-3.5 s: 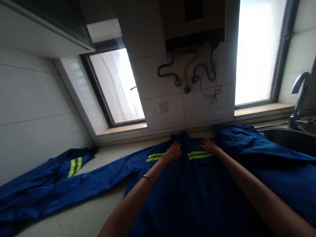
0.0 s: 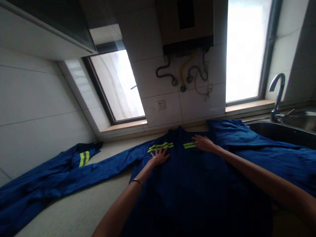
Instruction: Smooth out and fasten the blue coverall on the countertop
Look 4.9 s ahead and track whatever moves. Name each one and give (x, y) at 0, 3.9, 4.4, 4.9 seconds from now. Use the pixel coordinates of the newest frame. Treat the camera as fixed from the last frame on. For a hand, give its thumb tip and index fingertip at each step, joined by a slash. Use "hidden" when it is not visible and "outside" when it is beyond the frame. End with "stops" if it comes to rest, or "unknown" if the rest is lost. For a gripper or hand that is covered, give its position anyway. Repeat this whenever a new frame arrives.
left hand: (170, 154)/(167, 148) (181, 161)/(181, 160) (179, 169)/(179, 161) (178, 170)/(180, 164)

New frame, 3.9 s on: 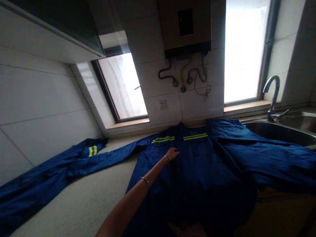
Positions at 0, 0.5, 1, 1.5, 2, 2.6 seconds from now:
blue coverall jacket with reflective stripes: (183, 171) (182, 174) (181, 174) (181, 169) (179, 167) (179, 163)
left hand: (179, 154)/(180, 154) (177, 161)/(177, 154) (176, 162)/(178, 156) (126, 160)/(124, 157) (124, 151)/(122, 153) (177, 141)/(173, 138)

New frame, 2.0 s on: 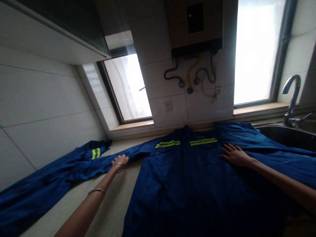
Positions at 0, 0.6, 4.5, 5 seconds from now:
blue coverall jacket with reflective stripes: (188, 176) (187, 171) (183, 167) (185, 174)
left hand: (128, 156)/(126, 158) (184, 145)/(179, 142) (184, 149)/(180, 144) (181, 146)/(180, 147)
right hand: (223, 156)/(221, 150) (222, 156)/(221, 148) (143, 143)/(146, 139) (181, 159)/(179, 152)

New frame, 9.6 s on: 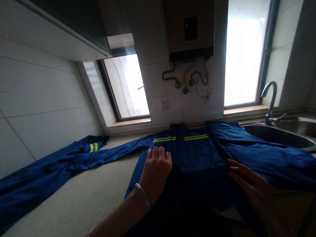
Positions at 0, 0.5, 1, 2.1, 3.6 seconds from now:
blue coverall jacket with reflective stripes: (182, 171) (182, 169) (183, 169) (182, 168) (177, 159)
left hand: (162, 162)/(167, 161) (194, 184)/(204, 173) (188, 177)/(188, 173) (189, 190)/(188, 190) (174, 164)/(174, 160)

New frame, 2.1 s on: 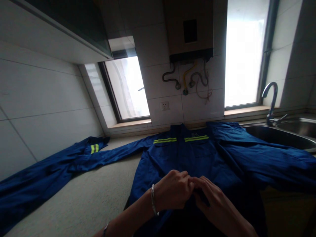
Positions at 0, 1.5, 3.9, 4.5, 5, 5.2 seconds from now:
blue coverall jacket with reflective stripes: (182, 170) (178, 160) stops
left hand: (189, 192)/(188, 192) (174, 165)/(174, 161) (173, 138)/(173, 139) (173, 137)/(174, 138) stops
right hand: (199, 195)/(189, 183) (178, 136)/(178, 135) unknown

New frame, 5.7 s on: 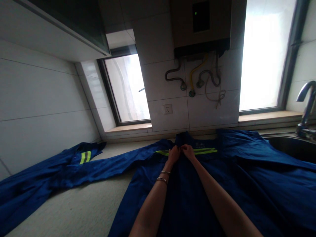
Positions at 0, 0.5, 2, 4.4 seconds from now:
blue coverall jacket with reflective stripes: (182, 184) (182, 184) (183, 189) (185, 198)
left hand: (179, 149)/(179, 150) (179, 149)/(178, 150) (143, 158)/(140, 157) (149, 163)/(146, 157)
right hand: (182, 149)/(180, 148) (182, 149)/(180, 148) (197, 146)/(198, 142) (217, 159)/(216, 151)

